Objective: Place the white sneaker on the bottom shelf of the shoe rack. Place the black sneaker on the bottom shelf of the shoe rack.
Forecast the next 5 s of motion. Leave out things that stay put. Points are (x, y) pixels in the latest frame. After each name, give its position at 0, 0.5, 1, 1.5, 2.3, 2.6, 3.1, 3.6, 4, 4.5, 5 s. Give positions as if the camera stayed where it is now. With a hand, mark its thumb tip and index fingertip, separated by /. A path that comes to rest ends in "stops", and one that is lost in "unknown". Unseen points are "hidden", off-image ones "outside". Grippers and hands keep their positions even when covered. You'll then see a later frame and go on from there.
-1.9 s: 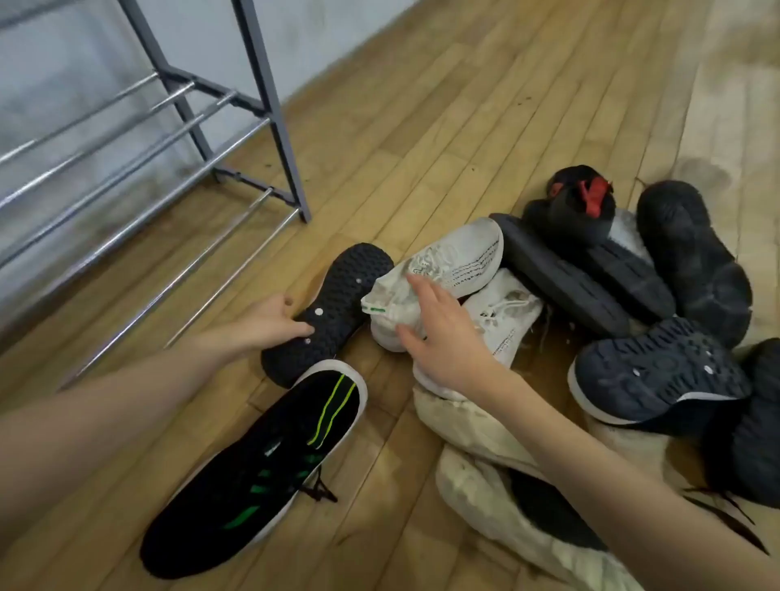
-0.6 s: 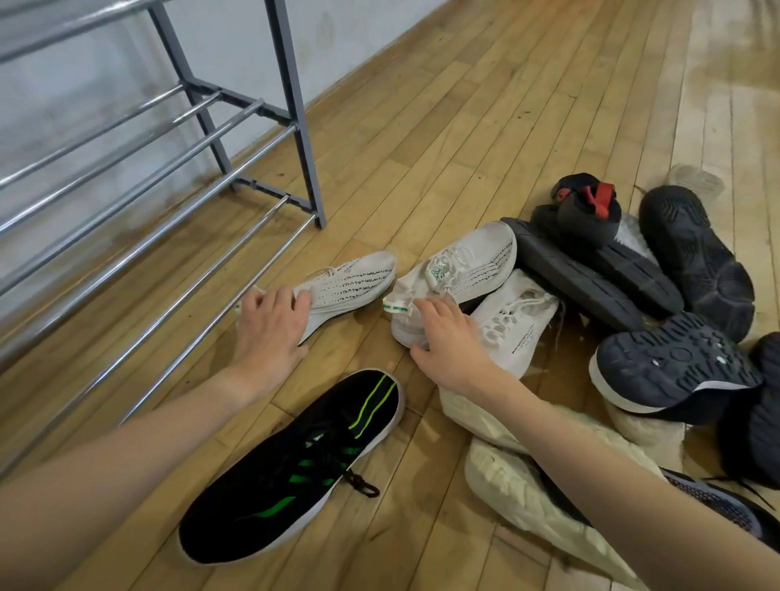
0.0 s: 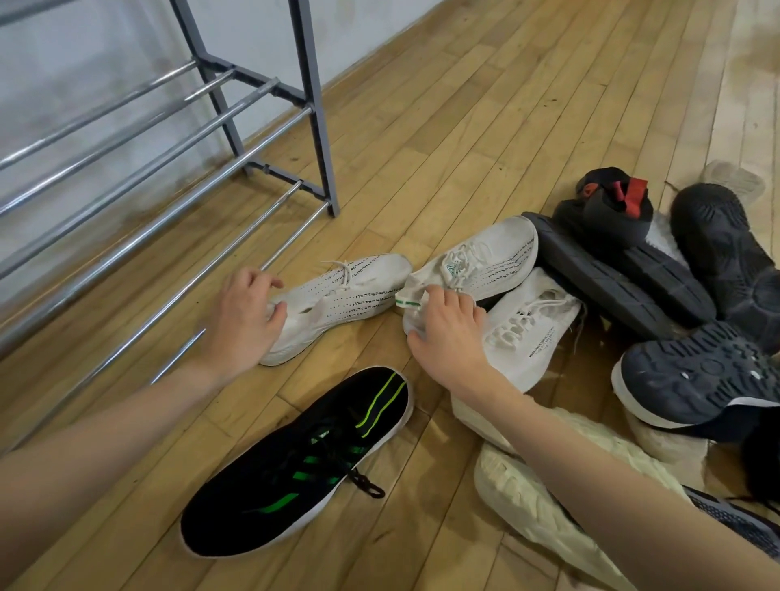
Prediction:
white knit sneaker with green stripe: (331, 305) (326, 306) (322, 308) (325, 310) (324, 308) (330, 328) (195, 335) (3, 409) outside stops
white knit sneaker with green stripe: (470, 271) (470, 266) (426, 312) (421, 317) (421, 320) (409, 312) (298, 285) (107, 326) (79, 340) (98, 349) (98, 349)
left hand: (280, 302)/(277, 288) (271, 304)/(269, 301) (250, 303)/(258, 305) (262, 320)/(247, 318) (275, 325)/(269, 324) (290, 349)/(292, 351) (192, 409)/(202, 406) (28, 479)/(43, 487) (1, 493)/(6, 499) (82, 496)/(108, 481) (321, 379)/(324, 369)
right hand: (419, 326)/(428, 290) (412, 320)/(420, 309) (390, 357)/(402, 347) (365, 361)/(416, 333) (375, 391)/(407, 348) (379, 368)/(395, 330) (294, 375)/(291, 337) (171, 406)/(129, 372) (135, 408)/(90, 383) (222, 396)/(190, 346) (445, 406)/(429, 371)

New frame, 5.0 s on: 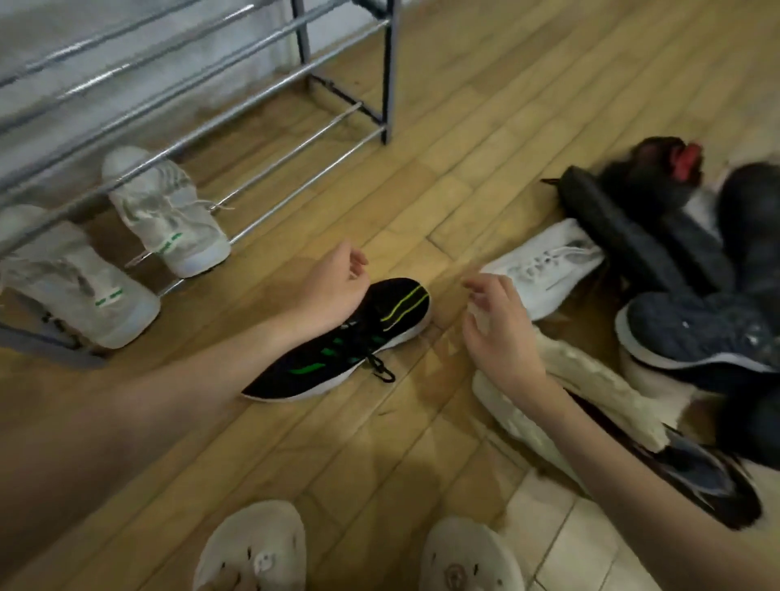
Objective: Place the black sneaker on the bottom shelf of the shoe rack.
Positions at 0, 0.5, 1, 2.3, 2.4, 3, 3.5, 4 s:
black sneaker with green stripes: (347, 341) (347, 341) (347, 341) (350, 334) (351, 332) (347, 360) (342, 358) (332, 324)
black sneaker with green stripes: (701, 339) (701, 339) (775, 333) (469, 264) (452, 264) (438, 268) (424, 279) (434, 257)
left hand: (365, 272)/(368, 265) (507, 255)/(514, 242) (543, 270)/(552, 257) (358, 386)/(331, 304) (358, 391)/(333, 305) (317, 349)/(380, 333) (353, 425)/(339, 401) (322, 362)/(319, 350)
right hand: (469, 313)/(460, 282) (613, 329)/(665, 290) outside (517, 284)/(523, 291) (499, 286)/(505, 290) (476, 281)/(490, 291) (463, 310)/(470, 321) (469, 293)/(474, 297)

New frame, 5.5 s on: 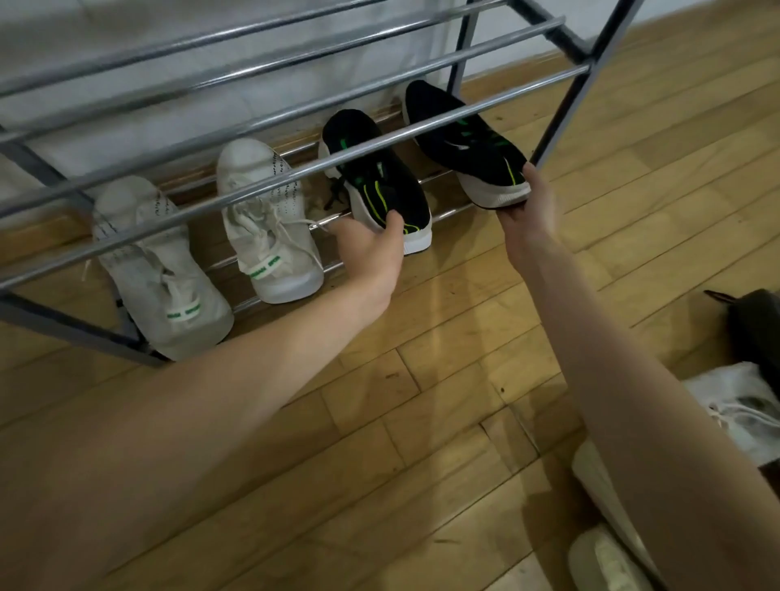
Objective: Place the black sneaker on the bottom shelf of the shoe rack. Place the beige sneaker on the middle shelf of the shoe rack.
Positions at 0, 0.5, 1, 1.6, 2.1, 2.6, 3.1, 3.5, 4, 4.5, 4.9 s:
black sneaker with green stripes: (467, 144) (493, 162) stops
beige sneaker with grey trim: (603, 494) (603, 494) (603, 494) (616, 498) (657, 485) (618, 530) (562, 377) (528, 377) (516, 370) (514, 406) (507, 459)
beige sneaker with grey trim: (606, 563) (606, 563) (606, 563) (606, 563) (606, 563) (606, 563) (606, 563) outside (706, 518) outside (641, 389)
left hand: (392, 216)/(360, 219) (407, 250)/(394, 245) (570, 344)/(562, 322) (663, 464)/(670, 456) (659, 383)/(673, 416) (657, 513)/(639, 444) (523, 360)/(510, 388) (488, 356)/(485, 384) (473, 346)/(473, 383) (473, 437)/(459, 437) (465, 363)/(489, 407)
right hand: (516, 169)/(519, 182) (522, 262)/(538, 248) (740, 438)/(751, 396) outside/(736, 565) outside outside/(719, 582) (697, 584)/(677, 549) outside/(571, 561) (754, 529)/outside outside (642, 488)/outside

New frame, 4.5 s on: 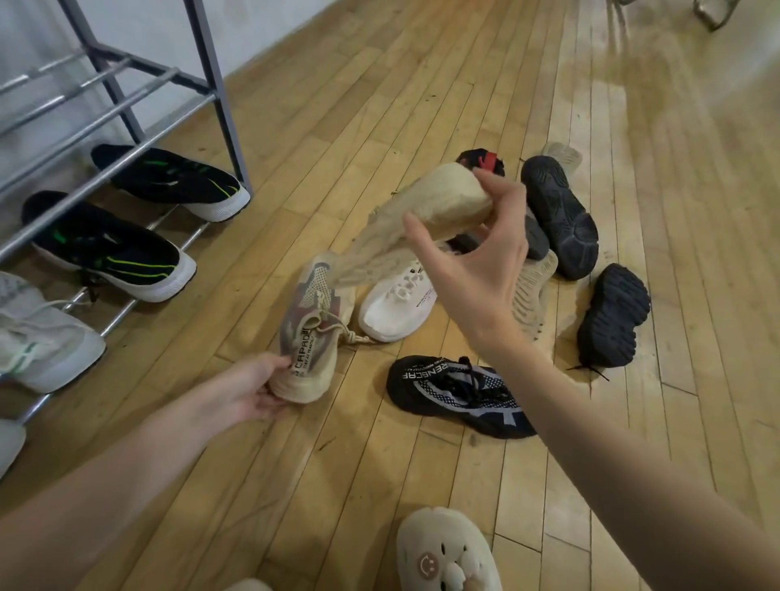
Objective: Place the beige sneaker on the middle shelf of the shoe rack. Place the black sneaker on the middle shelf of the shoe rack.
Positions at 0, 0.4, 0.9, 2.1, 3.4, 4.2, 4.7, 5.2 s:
beige sneaker with grey trim: (311, 329) (309, 355) (309, 355) (291, 180) (125, 58) (230, 99) stops
beige sneaker with grey trim: (408, 225) (333, 263) (250, 315) (133, 205) (42, 117) stops
left hand: (294, 364)/(289, 373) (241, 316)/(280, 334) (239, 297)/(259, 307) (120, 244)/(140, 224) (8, 109)/(35, 118) (312, 248)/(307, 227) (400, 286)/(412, 270) (403, 327)/(414, 318)
right hand: (407, 215)/(471, 181) (326, 299)/(390, 243) (273, 367)/(304, 316) (265, 223)/(297, 192) (167, 109)/(160, 54) (400, 240)/(387, 210) (491, 315)/(499, 291) (456, 423)/(454, 355)

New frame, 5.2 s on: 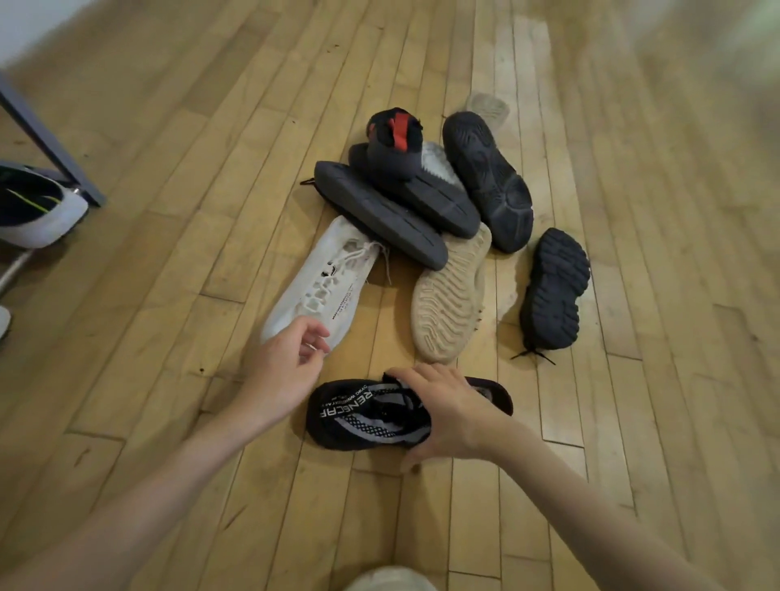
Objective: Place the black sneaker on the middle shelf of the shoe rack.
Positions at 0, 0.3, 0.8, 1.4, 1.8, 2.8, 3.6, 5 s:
black sneaker with orange marks: (380, 214) (380, 214) (400, 194) (372, 243) (352, 273) (285, 226) (142, 262) outside
black sneaker with orange marks: (422, 195) (422, 195) (422, 195) (422, 195) (422, 195) (415, 186) (371, 211) (229, 432)
left hand: (318, 350)/(329, 338) (312, 344)/(326, 333) (307, 313)/(323, 300) (304, 299)/(293, 270) (250, 252)/(260, 266) (240, 263)/(248, 265) (69, 309)/(88, 311) outside
right hand: (393, 458)/(385, 371) (425, 293)/(436, 251) (441, 224)/(440, 234) (442, 254)/(429, 267) (439, 238)/(422, 257) (440, 225)/(450, 190) (439, 174)/(425, 207) (209, 503)/(220, 388)

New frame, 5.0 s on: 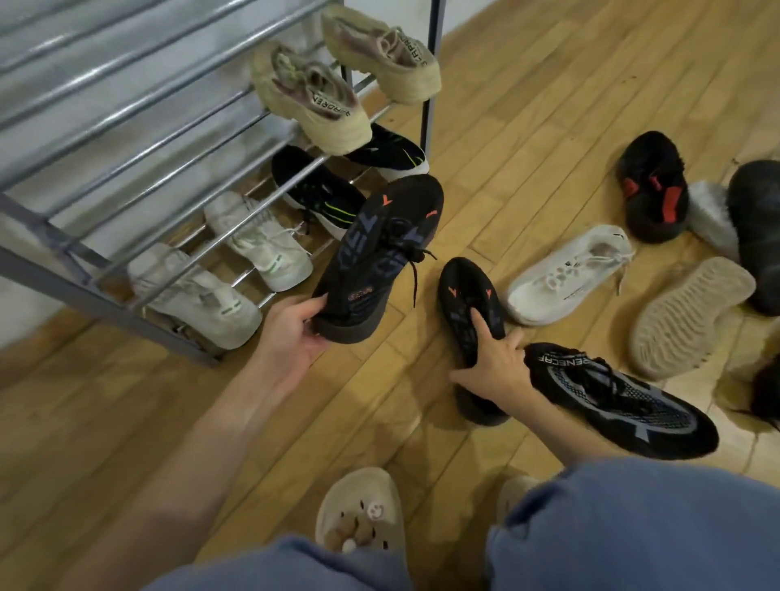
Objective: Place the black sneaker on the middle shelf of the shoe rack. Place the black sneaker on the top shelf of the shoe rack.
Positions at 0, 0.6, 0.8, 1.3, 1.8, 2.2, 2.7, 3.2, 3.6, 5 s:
black sneaker with orange marks: (378, 258) (239, 190) (161, 205) (95, 217) (98, 225) (123, 229) hidden hidden hidden hidden
black sneaker with orange marks: (473, 339) (403, 171) (313, 196) (204, 150) (224, 177) stops
black and grey mesh sneaker: (767, 390) (767, 390) (767, 390) (767, 390) (767, 390) (767, 390) (767, 390) outside outside (522, 246)
left hand: (328, 303)/(344, 298) (217, 275)/(228, 261) (181, 278)/(184, 278) (138, 257)/(142, 277) (168, 290)/(178, 292) (413, 275)/(415, 273) (566, 292)/(572, 289) (652, 284)/(654, 283) (648, 296)/(652, 293) (502, 264)/(500, 276)
right hand: (449, 373)/(477, 309) (398, 241)/(414, 164) (324, 260)/(320, 185) (195, 187)/(200, 128) (283, 216)/(276, 160) (509, 257)/(511, 221) (652, 349)/(658, 330) (732, 368)/outside outside (566, 328)/(557, 360)

